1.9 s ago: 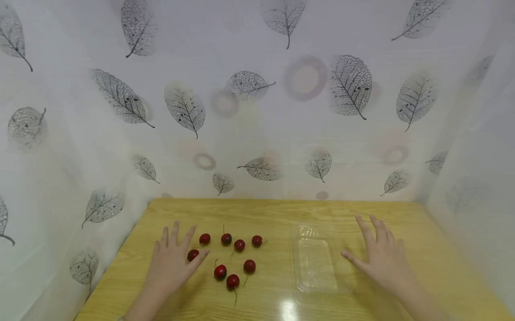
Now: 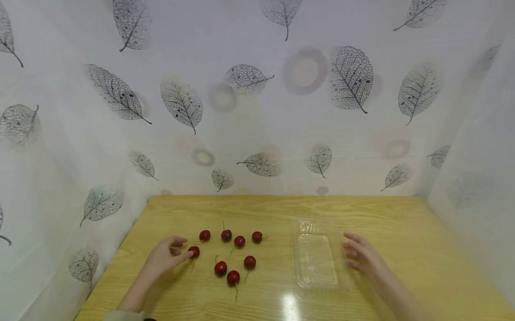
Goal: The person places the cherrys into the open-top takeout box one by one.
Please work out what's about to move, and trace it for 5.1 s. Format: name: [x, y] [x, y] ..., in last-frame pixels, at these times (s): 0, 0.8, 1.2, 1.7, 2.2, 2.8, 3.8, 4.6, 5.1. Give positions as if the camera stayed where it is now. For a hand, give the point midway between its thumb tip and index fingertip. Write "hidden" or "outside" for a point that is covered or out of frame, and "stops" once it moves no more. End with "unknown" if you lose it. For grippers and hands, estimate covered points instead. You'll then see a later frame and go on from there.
red cherry: [194, 252] [194, 252] [193, 251] [192, 250] [194, 246] [204, 239] [234, 232] [260, 231] [278, 234]
left hand: [189, 248] [194, 251] [194, 251] [193, 250] [194, 246] [205, 242] [235, 233] [262, 233] [280, 236]
right hand: [348, 239] [342, 250] [338, 251] [340, 251] stops

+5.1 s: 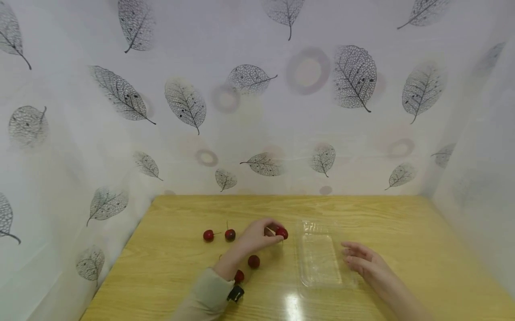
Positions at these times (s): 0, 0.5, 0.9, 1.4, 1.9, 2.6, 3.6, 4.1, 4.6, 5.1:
red cherry: [282, 234] [298, 238] [311, 245] [319, 253] [321, 260] [323, 266] [310, 264] stops
left hand: [284, 235] [301, 240] [313, 247] [321, 255] [324, 263] [322, 267] [319, 255] [303, 243] [286, 232] [266, 225]

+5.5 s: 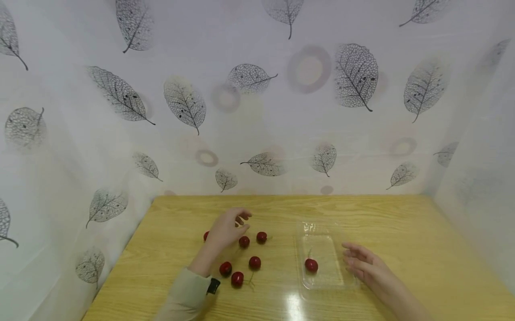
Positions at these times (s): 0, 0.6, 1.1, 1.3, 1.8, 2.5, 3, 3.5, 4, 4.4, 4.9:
red cherry: [207, 236] [207, 236] [207, 236] [207, 236] [207, 236] [209, 236] [210, 235] [209, 235] [211, 231] [216, 229] [225, 227]
left hand: [250, 223] [230, 221] [217, 225] [214, 227] [208, 233] [208, 237] [210, 236] [210, 235] [211, 232] [216, 230] [225, 227]

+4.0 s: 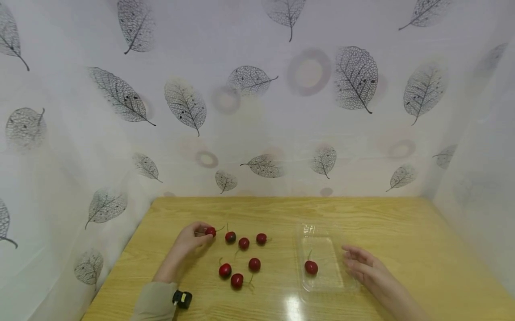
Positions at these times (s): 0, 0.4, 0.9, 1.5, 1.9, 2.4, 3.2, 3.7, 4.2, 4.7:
red cherry: [211, 232] [216, 231] [224, 228] [238, 228] [250, 225] [262, 227] [280, 232] [292, 234] [305, 239] [317, 244]
left hand: [211, 234] [215, 232] [225, 229] [239, 228] [250, 226] [263, 228] [281, 234] [293, 237] [306, 242] [318, 247]

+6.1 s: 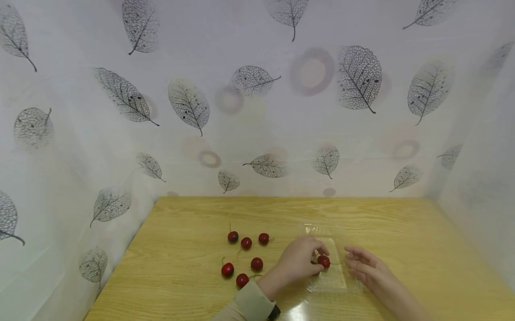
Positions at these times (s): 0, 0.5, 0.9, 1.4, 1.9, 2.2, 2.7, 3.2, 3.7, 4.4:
left hand: [325, 263] [325, 260] [328, 258] [319, 251] [307, 240] [298, 237] [284, 228] [268, 226] [252, 223] [235, 230]

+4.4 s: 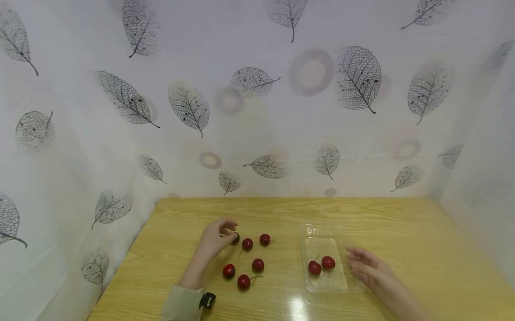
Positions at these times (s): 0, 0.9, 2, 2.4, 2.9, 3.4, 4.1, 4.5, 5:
red cherry: [235, 239] [235, 239] [233, 237] [235, 234] [238, 232] [242, 230] [253, 228] [262, 228] [276, 232]
left hand: [236, 231] [227, 237] [232, 238] [234, 237] [238, 234] [242, 232] [254, 230] [263, 231] [277, 234]

